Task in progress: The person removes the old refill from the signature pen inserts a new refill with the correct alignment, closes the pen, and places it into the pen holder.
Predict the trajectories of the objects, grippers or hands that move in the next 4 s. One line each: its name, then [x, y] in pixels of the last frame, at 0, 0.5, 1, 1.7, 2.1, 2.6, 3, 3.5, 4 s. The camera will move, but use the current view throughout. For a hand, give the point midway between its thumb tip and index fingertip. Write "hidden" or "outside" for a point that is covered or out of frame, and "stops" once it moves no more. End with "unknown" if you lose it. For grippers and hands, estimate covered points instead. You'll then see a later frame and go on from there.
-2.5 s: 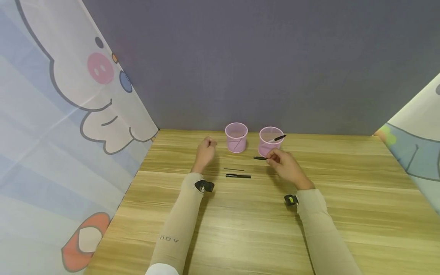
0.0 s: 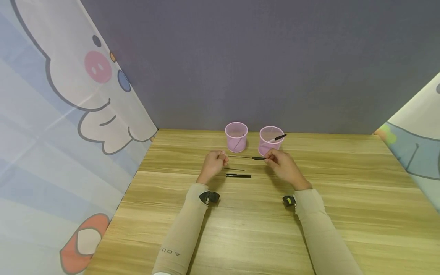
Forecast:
left hand: [225, 158] [227, 158] [228, 160] [231, 161] [233, 163] [235, 164] [236, 165] stops

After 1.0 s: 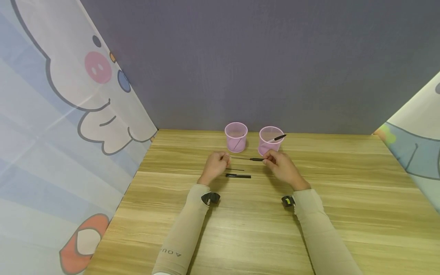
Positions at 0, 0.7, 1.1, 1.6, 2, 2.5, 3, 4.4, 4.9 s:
left hand: [228, 160] [231, 161] [233, 163] [235, 164] [236, 165] [237, 166] [238, 167] [232, 177] [231, 178]

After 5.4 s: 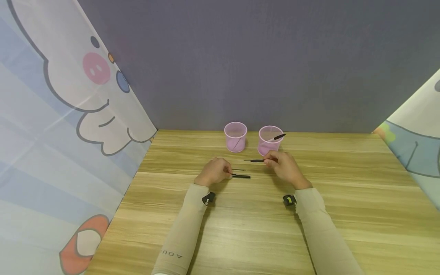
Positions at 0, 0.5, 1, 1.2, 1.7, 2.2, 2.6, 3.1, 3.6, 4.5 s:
black pen barrel: [239, 176] [238, 175] [237, 171] [236, 168] stops
left hand: [231, 178] [231, 176] [228, 173] [227, 171] [225, 168] stops

